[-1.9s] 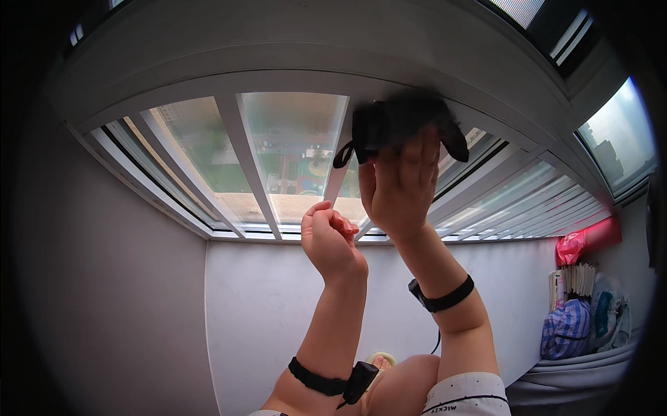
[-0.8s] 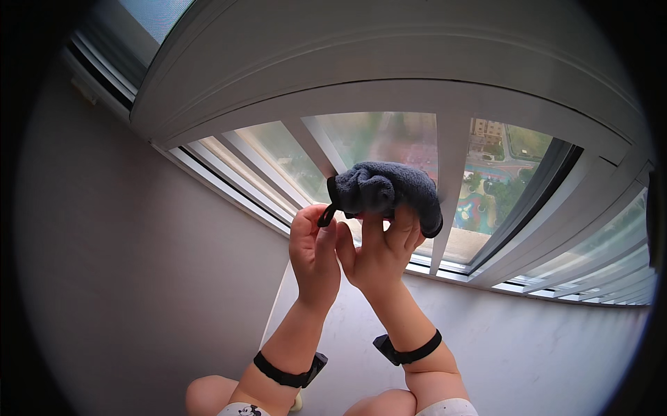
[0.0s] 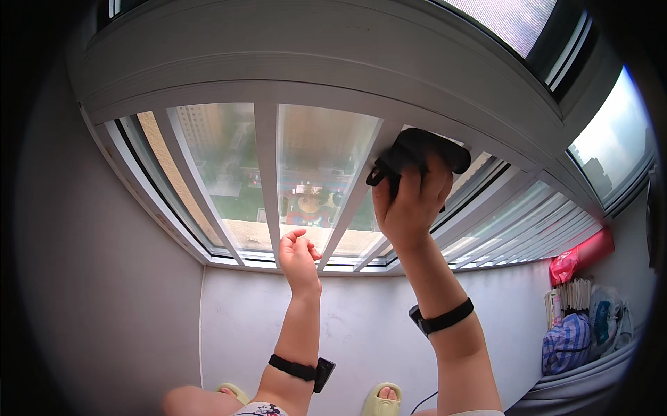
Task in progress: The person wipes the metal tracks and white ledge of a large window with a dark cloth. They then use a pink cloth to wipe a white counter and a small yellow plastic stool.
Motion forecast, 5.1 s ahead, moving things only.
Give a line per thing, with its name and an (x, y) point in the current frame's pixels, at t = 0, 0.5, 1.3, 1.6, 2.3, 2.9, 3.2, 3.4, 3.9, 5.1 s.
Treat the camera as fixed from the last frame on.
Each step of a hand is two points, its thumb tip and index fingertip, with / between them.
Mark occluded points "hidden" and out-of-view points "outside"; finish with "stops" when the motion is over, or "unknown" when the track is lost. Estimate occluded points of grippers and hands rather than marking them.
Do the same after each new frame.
gray and pink cleaning cloth: (422, 154) (346, 257) (341, 265) (326, 273) (362, 236) (445, 208) (405, 225) (361, 271) (330, 278) (330, 258)
left hand: (308, 241)/(308, 234) (271, 255)/(272, 247) (277, 259)/(280, 255) (281, 260)/(284, 255) (282, 257)/(284, 253) (288, 258)/(290, 253) (292, 259)/(294, 254) (294, 259)/(296, 254) (284, 259)/(287, 256) (276, 257)/(279, 253)
right hand: (380, 182)/(398, 169) (334, 253)/(344, 255) (329, 267)/(341, 268) (337, 259)/(334, 264) (348, 239)/(363, 231) (435, 206)/(467, 200) (393, 215)/(418, 218) (358, 264)/(371, 267) (328, 279)/(332, 271) (320, 251)/(341, 251)

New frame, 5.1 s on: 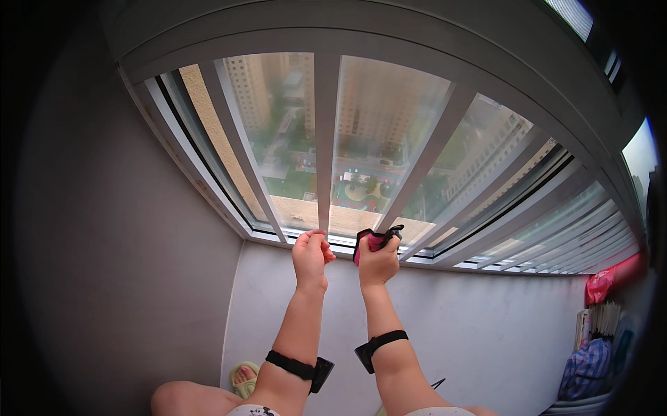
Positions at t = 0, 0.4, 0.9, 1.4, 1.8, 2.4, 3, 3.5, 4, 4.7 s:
gray and pink cleaning cloth: (375, 242) (365, 268) (366, 210) (410, 114) (372, 185) (396, 116) (353, 213) (348, 250) (358, 200) (362, 198)
left hand: (319, 236)/(322, 232) (323, 237)/(326, 233) (362, 217)/(367, 220) (399, 125)/(397, 101) (366, 194)/(380, 177) (374, 110)/(390, 104) (361, 225)/(370, 215) (351, 265)/(354, 248) (359, 214)/(352, 189) (376, 210)/(387, 193)
right hand: (365, 234)/(387, 237) (364, 256)/(375, 256) (361, 234)/(371, 220) (404, 278)/(394, 260) (406, 298)/(396, 290) (385, 284)/(375, 280) (406, 298)/(400, 293) (395, 309)/(388, 304) (388, 315)/(380, 309) (385, 318)/(378, 314)

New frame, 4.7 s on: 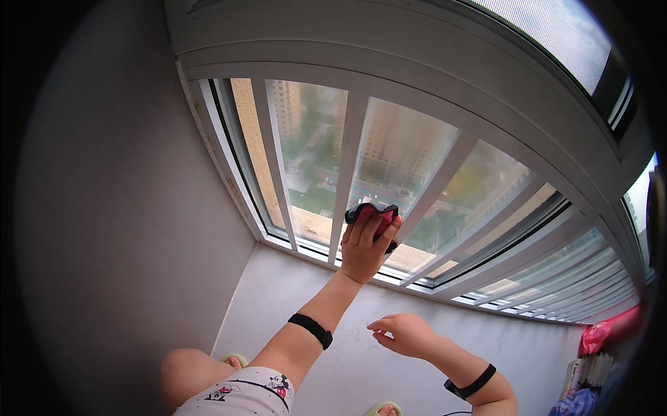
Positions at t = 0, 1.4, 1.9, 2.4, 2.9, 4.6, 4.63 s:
gray and pink cleaning cloth: (374, 222) (332, 259) (336, 262) (316, 257) (326, 280) (315, 121) (322, 116)
left hand: (386, 235)/(397, 220) (336, 260)/(326, 253) (339, 262)/(328, 257) (319, 261)/(315, 252) (329, 279)/(329, 272) (324, 144)/(306, 125) (326, 133)/(313, 116)

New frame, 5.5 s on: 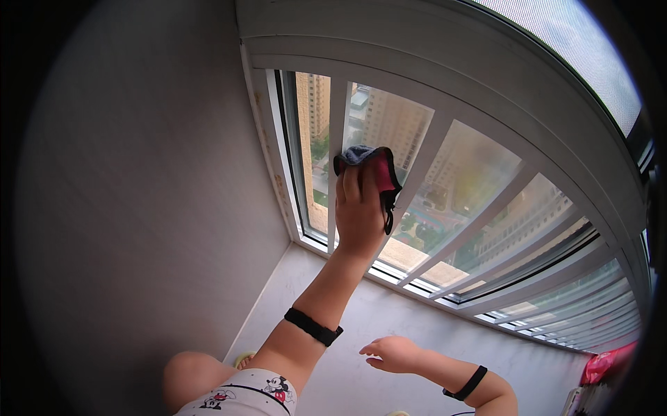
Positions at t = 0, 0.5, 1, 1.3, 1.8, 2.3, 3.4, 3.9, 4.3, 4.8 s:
gray and pink cleaning cloth: (372, 175) (385, 170) (352, 246) (353, 257) (361, 230) (318, 153) (334, 252) (327, 230) (317, 106) (307, 102)
left hand: (379, 193)/(370, 166) (388, 188)/(402, 172) (366, 261)/(352, 240) (356, 257)/(350, 254) (360, 224)/(368, 221) (318, 145)/(328, 138) (332, 254)/(328, 246) (327, 224)/(327, 224) (319, 115)/(316, 95) (320, 127)/(312, 86)
right hand: (371, 361)/(364, 354) (372, 359)/(365, 352) (364, 359)/(357, 352) (369, 364)/(362, 357) (365, 365)/(358, 359) (356, 357)/(350, 350) (381, 233)/(395, 247) (380, 233)/(393, 244) stops

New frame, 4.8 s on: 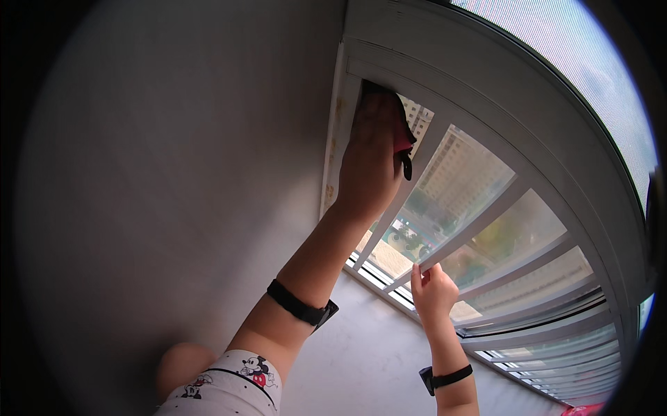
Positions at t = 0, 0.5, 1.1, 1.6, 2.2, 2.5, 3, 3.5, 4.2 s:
gray and pink cleaning cloth: (390, 125) (356, 202) (413, 154) (353, 272) (354, 233) (357, 236) (387, 155) (354, 225) (362, 209)
left hand: (395, 152)/(401, 111) (358, 219)/(354, 190) (406, 173)/(416, 142) (354, 266)/(357, 262) (353, 234)/(350, 221) (357, 227)/(352, 222) (387, 178)/(394, 148) (367, 237)/(356, 217) (362, 227)/(370, 207)

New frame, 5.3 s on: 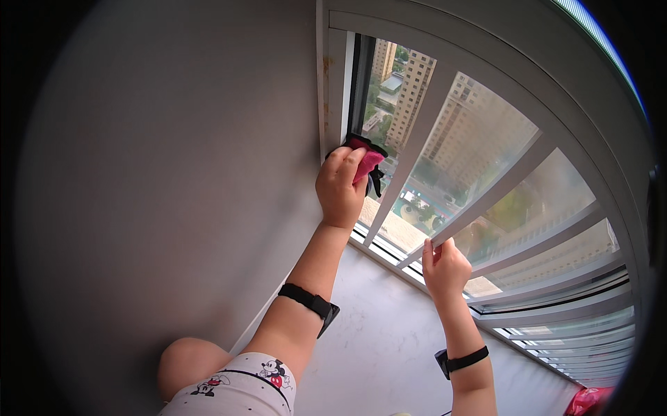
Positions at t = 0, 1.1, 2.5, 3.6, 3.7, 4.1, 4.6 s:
gray and pink cleaning cloth: (361, 160) (352, 238) (373, 276) (299, 362) (301, 362) (303, 362) (297, 363)
left hand: (362, 166)/(363, 150) (351, 240)/(357, 233) (370, 269)/(378, 263) (309, 383)/(305, 358) stops
right hand: (429, 241)/(436, 249) (426, 243)/(434, 251) (412, 306)/(420, 309) (370, 334)/(386, 336) (371, 332)/(388, 334) (374, 333)/(391, 334) (356, 321)/(372, 323)

